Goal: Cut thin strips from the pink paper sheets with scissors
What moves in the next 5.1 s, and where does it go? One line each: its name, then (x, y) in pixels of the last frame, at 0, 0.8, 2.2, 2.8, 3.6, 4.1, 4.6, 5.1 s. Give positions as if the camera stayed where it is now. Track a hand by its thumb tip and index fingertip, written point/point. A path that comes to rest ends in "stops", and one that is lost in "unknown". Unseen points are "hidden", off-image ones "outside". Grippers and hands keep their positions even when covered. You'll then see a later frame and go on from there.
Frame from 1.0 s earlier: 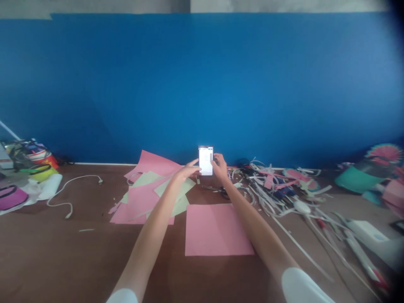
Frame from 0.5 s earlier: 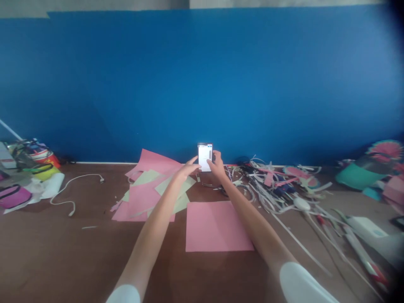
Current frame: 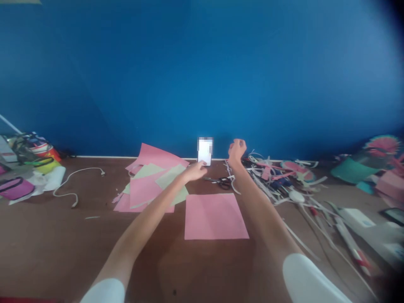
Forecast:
pink paper sheet: (215, 216) (205, 220) hidden (199, 193) (197, 193) (201, 193) (200, 194) (192, 193)
black-handled scissors: (221, 182) (217, 180) (224, 166) (221, 168) (220, 168) (225, 160) (217, 163) (223, 161)
left hand: (207, 170)/(207, 165) (211, 212)/(206, 194) unknown
right hand: (235, 140)/(233, 139) (224, 182)/(219, 179) (229, 170)/(221, 164) (227, 172)/(218, 164) (227, 172)/(220, 166) (225, 169)/(224, 162) (217, 171)/(216, 164) (223, 171)/(218, 164)

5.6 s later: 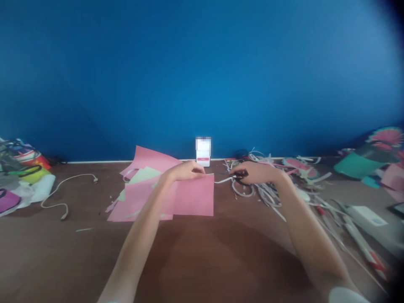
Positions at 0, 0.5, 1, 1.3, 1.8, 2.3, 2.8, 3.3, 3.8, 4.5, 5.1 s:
right hand: (242, 179)/(230, 179) (240, 183)/(230, 183) (239, 184)/(228, 181) (239, 184)/(228, 181) (236, 185)/(228, 182) stops

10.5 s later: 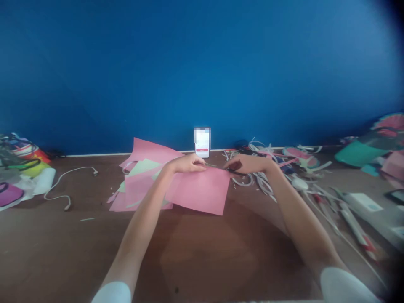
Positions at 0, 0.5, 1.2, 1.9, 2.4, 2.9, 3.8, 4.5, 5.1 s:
pink paper sheet: (198, 189) (195, 189) (197, 190) (198, 190) (198, 189) (197, 190) (196, 187) (198, 181) (195, 183)
black-handled scissors: (227, 167) (229, 166) (227, 167) (229, 166) (229, 166) (228, 166) (229, 159) (229, 152) (227, 154)
left hand: (207, 170)/(203, 172) (205, 171)/(198, 172) (205, 171)/(198, 172) (206, 170)/(199, 173) (206, 170)/(200, 172) (207, 171)/(198, 172) (202, 166)/(206, 166) (199, 163)/(202, 166) (206, 156)/(204, 163)
right hand: (231, 177)/(220, 172) (233, 175)/(224, 170) (231, 177)/(224, 173) (233, 176)/(224, 172) (233, 176)/(224, 172) (231, 177)/(224, 173) (234, 166)/(228, 163) (232, 160)/(226, 154) (233, 159)/(225, 153)

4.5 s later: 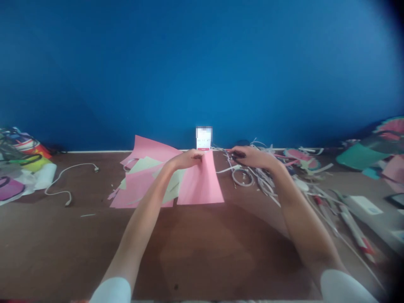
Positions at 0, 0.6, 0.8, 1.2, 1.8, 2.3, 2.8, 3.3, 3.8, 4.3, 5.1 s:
pink paper sheet: (199, 180) (196, 182) (191, 178) (194, 183) (193, 184) (193, 183) (192, 184) (188, 181) (193, 181) stops
black-handled scissors: (230, 152) (229, 154) (228, 153) (224, 156) (224, 156) (225, 157) (226, 156) (229, 154) (217, 157) (213, 156) (221, 153)
left hand: (200, 162)/(204, 165) (208, 155)/(206, 162) (209, 156)/(212, 156) (211, 162)/(217, 156) (210, 163)/(214, 155) (210, 162)/(216, 157) (207, 163)/(210, 163) (203, 162)/(204, 161) (208, 162)/(205, 163) (209, 158)/(205, 161) (208, 161)/(209, 162)
right hand: (234, 160)/(228, 154) (235, 159)/(227, 153) (234, 159)/(226, 154) (230, 161)/(223, 156) (230, 162)/(222, 156) (230, 164)/(224, 156) (230, 164)/(224, 156) (234, 159)/(227, 152) (213, 165)/(215, 158) (211, 167)/(210, 153) (218, 163)/(214, 154)

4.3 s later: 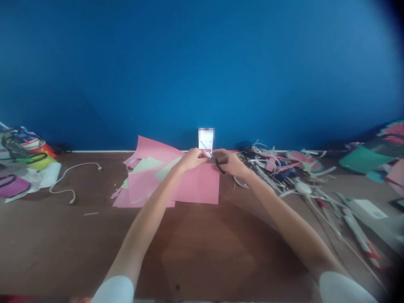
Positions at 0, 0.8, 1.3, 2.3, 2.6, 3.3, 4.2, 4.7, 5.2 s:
black-handled scissors: (216, 157) (224, 154) (238, 160) stops
right hand: (213, 168)/(212, 154) (221, 164)/(217, 155) (241, 169)/(232, 165) stops

